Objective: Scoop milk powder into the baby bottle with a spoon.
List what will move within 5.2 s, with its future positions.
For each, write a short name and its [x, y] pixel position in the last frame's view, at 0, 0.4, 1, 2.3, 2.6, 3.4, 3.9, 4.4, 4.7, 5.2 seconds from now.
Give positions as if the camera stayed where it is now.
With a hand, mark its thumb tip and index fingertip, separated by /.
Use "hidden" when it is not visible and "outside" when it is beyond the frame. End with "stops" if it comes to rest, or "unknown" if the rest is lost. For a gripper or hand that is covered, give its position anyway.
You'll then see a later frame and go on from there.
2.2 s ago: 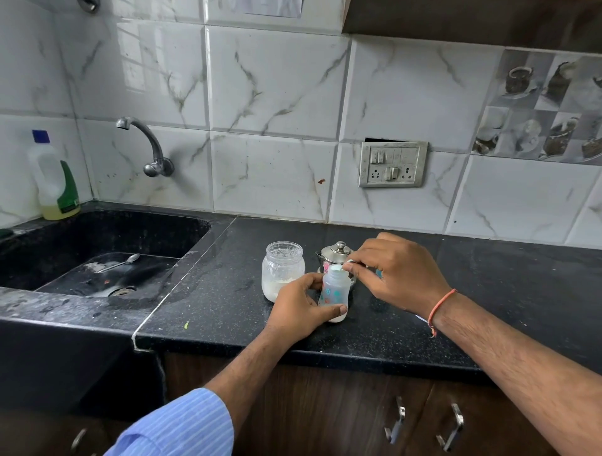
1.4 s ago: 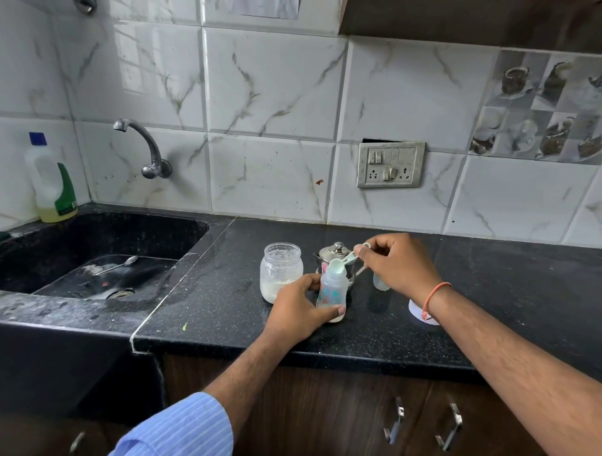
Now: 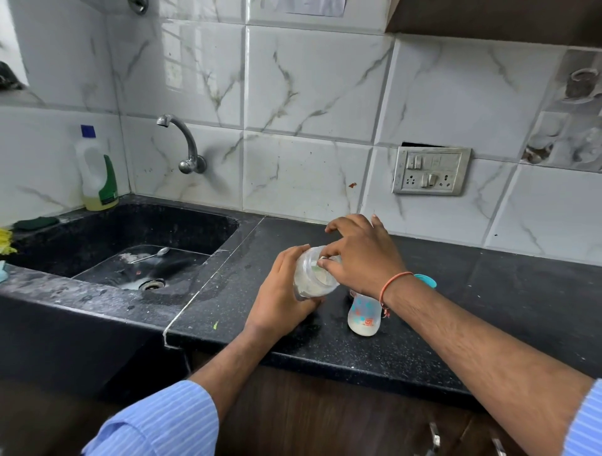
small pale green scoop: [320, 267] [318, 270] [316, 255] [344, 255] [351, 247] [389, 268] [381, 276] stops
left hand: [322, 299]/[307, 249] [324, 296]/[305, 247] [324, 291]/[296, 242] [328, 301]/[306, 249] [328, 303]/[307, 255] [377, 310]/[347, 265] [378, 323]/[366, 300] [378, 322]/[363, 296] [378, 323]/[363, 296] [377, 327]/[360, 292]
right hand: [318, 258]/[319, 256] [314, 271]/[320, 273] [318, 244]/[319, 246] [352, 241]/[354, 246] [368, 242]/[369, 249] [405, 254]/[401, 260] [389, 273]/[392, 273] [390, 274]/[395, 278] [390, 274]/[392, 278] [393, 270]/[396, 275]

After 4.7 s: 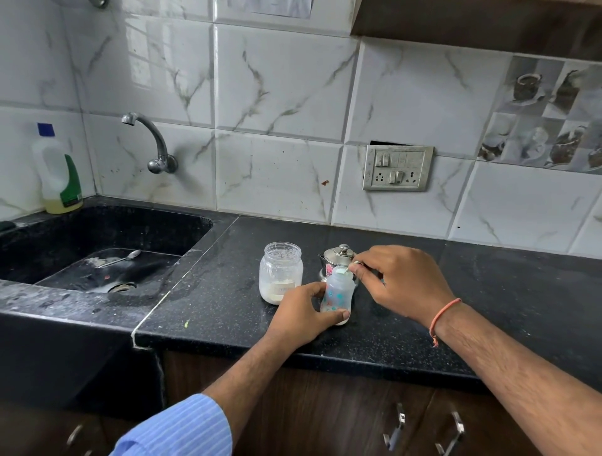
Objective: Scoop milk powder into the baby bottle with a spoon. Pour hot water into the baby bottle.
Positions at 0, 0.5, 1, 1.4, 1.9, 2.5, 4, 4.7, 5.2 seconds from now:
small pale green scoop: [347, 269] [348, 269] [351, 270] [356, 265] [342, 246] [285, 264] [279, 270] stops
patterned baby bottle: [337, 297] [337, 297] [337, 297] [339, 296] [338, 299] [338, 299] [330, 293] [322, 297] [319, 294]
small lidded steel pot: [338, 261] [338, 261] [338, 261] [338, 261] [338, 261] [338, 261] [355, 262] stops
left hand: [347, 313]/[333, 288] [345, 317]/[330, 285] [345, 315]/[329, 283] [346, 318]/[326, 281] [294, 282]/[258, 251] [298, 295]/[272, 256] [343, 312]/[334, 266] [327, 322]/[319, 302] [326, 321]/[316, 302]
right hand: [354, 265]/[357, 268] [356, 261]/[360, 265] [362, 256]/[366, 272] [374, 259]/[370, 271] [361, 239]/[356, 252] [282, 244]/[294, 255] [337, 279]/[346, 273] [323, 271]/[359, 253] [329, 272]/[363, 249]

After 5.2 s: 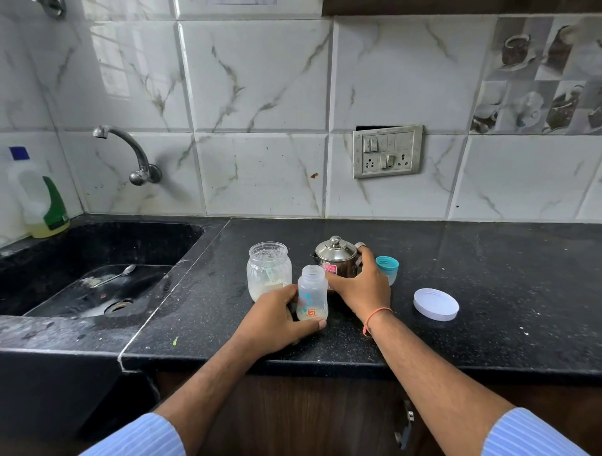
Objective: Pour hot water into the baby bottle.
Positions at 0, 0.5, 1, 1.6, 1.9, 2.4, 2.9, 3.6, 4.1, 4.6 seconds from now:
small lidded steel pot: [336, 259] [345, 257] [348, 261] [345, 256] [343, 255] stops
right hand: [321, 271]/[356, 242] [333, 273]/[366, 237] [338, 280]/[363, 236] [339, 277]/[360, 229] stops

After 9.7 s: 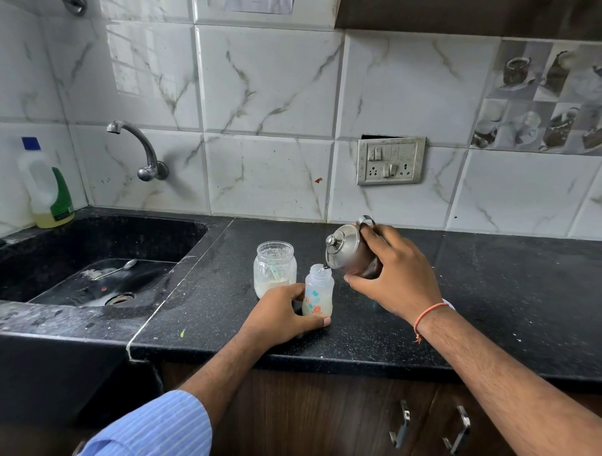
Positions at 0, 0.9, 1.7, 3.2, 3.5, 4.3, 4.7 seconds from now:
small lidded steel pot: [352, 251] [351, 250] [351, 250] [351, 250] [352, 250] [357, 261] [355, 267]
right hand: [345, 278]/[362, 229] [345, 278]/[362, 228] [346, 278]/[361, 227] [346, 277]/[361, 227] [346, 278]/[363, 228] [340, 283]/[371, 241] [336, 275]/[374, 251]

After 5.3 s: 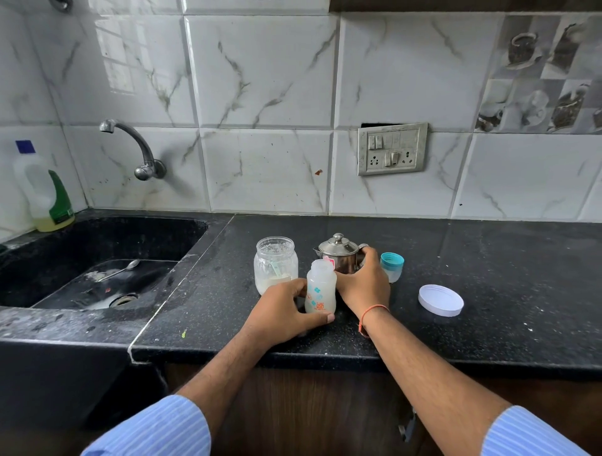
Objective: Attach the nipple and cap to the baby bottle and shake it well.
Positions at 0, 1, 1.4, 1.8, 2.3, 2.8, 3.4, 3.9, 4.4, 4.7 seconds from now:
bottle nipple with teal ring: [391, 261] [391, 261] [393, 261] [393, 253] [365, 272] [328, 260] [323, 266] [325, 268] [326, 269] [322, 271]
left hand: [333, 318]/[318, 300] [332, 318]/[313, 304] [331, 318]/[314, 303] [331, 318]/[314, 303] [331, 321]/[313, 308] [334, 320]/[320, 297] [333, 320]/[320, 296] [333, 320]/[320, 298] [320, 316]/[315, 292] [328, 318]/[322, 293]
right hand: [323, 264]/[358, 246] [387, 264]/[407, 256] [383, 262]/[400, 260] [383, 259]/[399, 251] [355, 287]/[367, 258] [321, 277]/[324, 242] [319, 279]/[330, 256] [321, 279]/[332, 255] [324, 278]/[330, 253] [319, 282]/[327, 257]

